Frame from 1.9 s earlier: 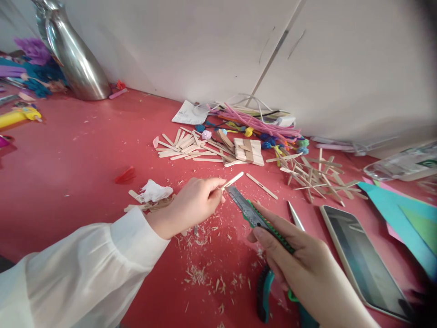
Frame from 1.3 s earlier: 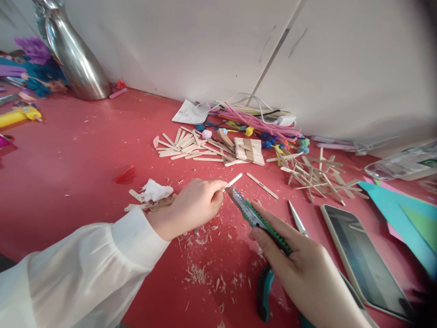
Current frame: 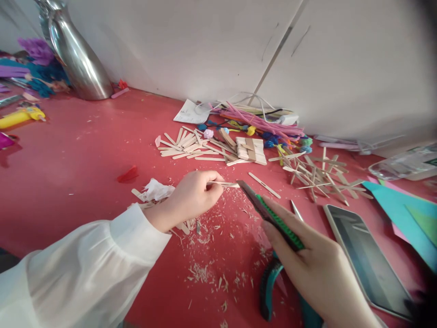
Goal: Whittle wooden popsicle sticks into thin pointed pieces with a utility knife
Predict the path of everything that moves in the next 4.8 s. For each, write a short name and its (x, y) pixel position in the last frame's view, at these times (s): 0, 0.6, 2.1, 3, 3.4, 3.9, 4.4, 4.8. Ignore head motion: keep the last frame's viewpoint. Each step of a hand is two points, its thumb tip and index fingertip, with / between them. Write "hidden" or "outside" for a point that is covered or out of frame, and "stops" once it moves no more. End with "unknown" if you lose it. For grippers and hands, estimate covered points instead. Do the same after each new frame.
green utility knife: (270, 214) (262, 223) (267, 222) (267, 219) (266, 224) (266, 220) stops
slotted wooden popsicle stick: (224, 184) (221, 187) (223, 188) (227, 178) (228, 175) (230, 176) (233, 177) (234, 176)
left hand: (216, 186)/(222, 193) (224, 179)/(222, 200) (226, 187)/(223, 201) (227, 188)/(224, 200) (225, 189)/(226, 198) (226, 188)/(223, 199) (229, 191)/(228, 201) (228, 189)/(230, 197)
right hand: (267, 228)/(263, 204) (260, 234)/(254, 210) (264, 235)/(258, 207) (262, 232)/(258, 207) (262, 234)/(253, 206) (268, 228)/(257, 207) (266, 228)/(258, 211) (268, 228)/(259, 211)

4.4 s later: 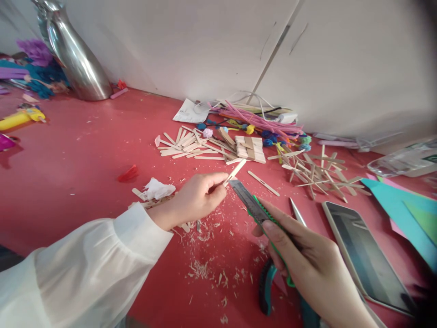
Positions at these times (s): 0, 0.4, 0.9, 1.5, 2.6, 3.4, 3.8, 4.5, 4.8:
green utility knife: (263, 219) (264, 217) (266, 217) hidden (269, 214) (266, 214) (266, 213) (276, 208) (272, 210)
slotted wooden popsicle stick: (231, 175) (233, 174) (230, 175) (242, 190) (236, 174) (230, 179) (230, 180) (228, 175) (234, 173)
left hand: (227, 189)/(227, 199) (227, 188)/(229, 196) (225, 189)/(225, 198) (230, 198)/(238, 206) (223, 180)/(223, 188) (221, 186)/(218, 194) (220, 187)/(218, 194) (220, 183)/(217, 191) (225, 178)/(220, 187)

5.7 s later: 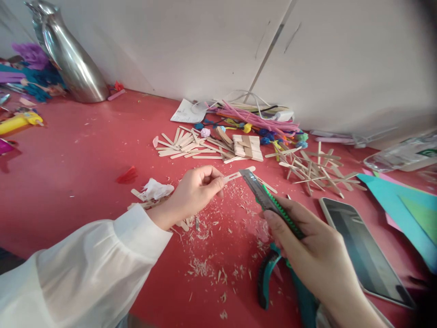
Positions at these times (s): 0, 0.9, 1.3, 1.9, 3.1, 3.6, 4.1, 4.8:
green utility knife: (271, 206) (287, 201) (263, 208) (262, 207) (265, 211) (273, 211) (259, 205) (258, 207)
slotted wooden popsicle stick: (235, 176) (240, 183) (238, 202) (232, 242) (237, 174) (234, 172) (233, 168) (232, 169)
left hand: (229, 180)/(223, 188) (229, 186)/(223, 193) (238, 198)/(230, 202) (249, 228)/(244, 233) (234, 186)/(223, 202) (233, 183)/(225, 198) (227, 181)/(222, 196) (230, 179)/(221, 194)
right hand: (265, 215)/(262, 206) (281, 207)/(278, 211) (252, 214)/(256, 214) (251, 213)/(254, 212) (264, 213)/(261, 222) (269, 219)/(263, 197) (266, 215)/(256, 199) (266, 217)/(253, 202)

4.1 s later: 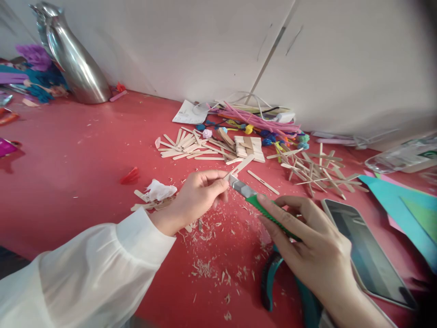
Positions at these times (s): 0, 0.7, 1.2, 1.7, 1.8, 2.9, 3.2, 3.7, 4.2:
green utility knife: (262, 206) (261, 208) (263, 207) (263, 207) (263, 207) (277, 202) (280, 196) (304, 173) (287, 176)
slotted wooden popsicle stick: (236, 169) (235, 170) (237, 170) (237, 171) (237, 171) (236, 173) (256, 203) (273, 179) (264, 173)
left hand: (230, 182)/(225, 197) (234, 180)/(224, 195) (234, 180)/(229, 194) (235, 181)/(235, 193) (234, 181)/(234, 193) (230, 180)/(230, 197) (245, 201)/(230, 212) (226, 177)/(219, 186) (200, 163)/(199, 165)
right hand: (269, 216)/(259, 201) (269, 218)/(257, 203) (271, 218)/(259, 203) (269, 219)/(259, 204) (270, 220)/(259, 204) (278, 213)/(277, 191) (269, 207)/(270, 196) (290, 180)/(289, 186) (280, 182)/(282, 180)

